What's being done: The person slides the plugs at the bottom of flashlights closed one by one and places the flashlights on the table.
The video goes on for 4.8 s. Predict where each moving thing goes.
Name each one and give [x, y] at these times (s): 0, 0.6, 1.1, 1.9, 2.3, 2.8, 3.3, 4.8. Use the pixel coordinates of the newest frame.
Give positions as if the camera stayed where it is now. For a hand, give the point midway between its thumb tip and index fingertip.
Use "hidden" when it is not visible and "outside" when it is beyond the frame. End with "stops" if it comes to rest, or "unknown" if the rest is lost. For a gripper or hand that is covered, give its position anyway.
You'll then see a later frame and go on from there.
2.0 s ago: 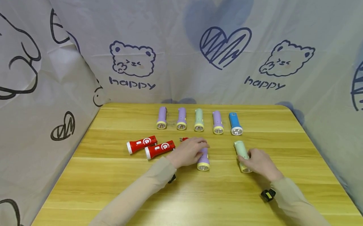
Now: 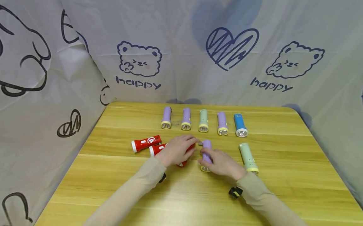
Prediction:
purple flashlight with yellow rim: [206, 155] [209, 156] [211, 153] [213, 149] [214, 148] [212, 147] stops
left hand: [196, 143] [196, 142] [196, 139] [194, 129] [197, 129] [200, 132] [201, 134] [201, 136]
right hand: [197, 154] [199, 157] [207, 148] [207, 144] [208, 143] [207, 144] [207, 145] [206, 148]

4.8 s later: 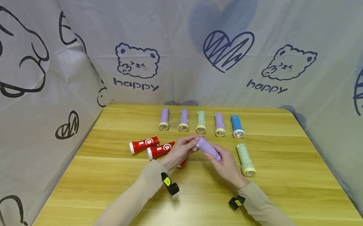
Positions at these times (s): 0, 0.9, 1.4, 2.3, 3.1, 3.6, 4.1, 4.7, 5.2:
purple flashlight with yellow rim: [208, 149] [208, 150] [209, 148] [210, 153] [210, 162] [211, 167] [215, 159] [220, 149] [222, 153]
left hand: [198, 137] [200, 136] [198, 135] [199, 140] [201, 143] [203, 146] [195, 139] [189, 139] [189, 141]
right hand: [203, 148] [203, 150] [204, 148] [204, 151] [205, 160] [205, 164] [209, 157] [214, 149] [218, 153]

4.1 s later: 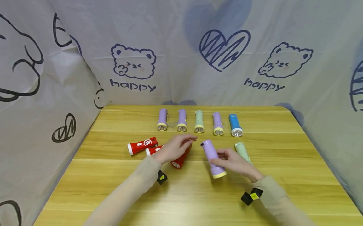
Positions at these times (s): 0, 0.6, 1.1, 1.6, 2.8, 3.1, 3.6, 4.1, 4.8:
purple flashlight with yellow rim: [213, 159] [218, 148] [221, 152] [222, 155] stops
left hand: [193, 139] [188, 139] [187, 141] [187, 142] [183, 142] [185, 145] [186, 150] [187, 155] [188, 154]
right hand: [207, 156] [212, 148] [217, 152] [217, 154] [220, 147] [213, 144] [205, 147] [204, 147] [205, 144]

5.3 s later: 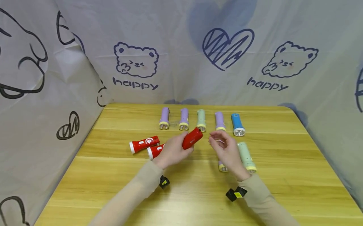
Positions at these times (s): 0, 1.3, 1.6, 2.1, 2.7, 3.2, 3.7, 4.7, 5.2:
right hand: [207, 136] [198, 136] [199, 133] [199, 133] [201, 135] [200, 136] [199, 136] [200, 138] [201, 141]

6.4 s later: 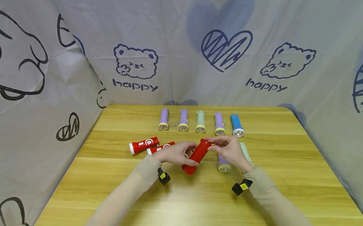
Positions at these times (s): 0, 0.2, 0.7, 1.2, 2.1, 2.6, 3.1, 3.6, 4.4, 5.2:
left hand: [198, 157] [198, 157] [200, 152] [200, 153] [199, 152] [198, 151] [198, 151] [198, 151] [198, 150] [171, 129]
right hand: [205, 143] [205, 143] [216, 134] [222, 136] [220, 140] [220, 141] [219, 144] [214, 154] [215, 153] [206, 136]

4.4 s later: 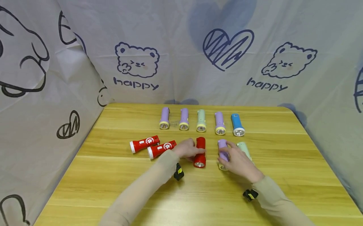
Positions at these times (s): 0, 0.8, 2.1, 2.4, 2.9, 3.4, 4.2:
red flashlight with white rim and logo: [162, 149] [162, 149] [163, 151] [165, 152] [164, 153] [165, 148] [172, 142]
left hand: [199, 149] [172, 127] [165, 150] [165, 151] [165, 152] [166, 149] [174, 142]
right hand: [216, 152] [207, 135] [195, 143] [194, 143] [194, 144] [194, 142] [194, 136]

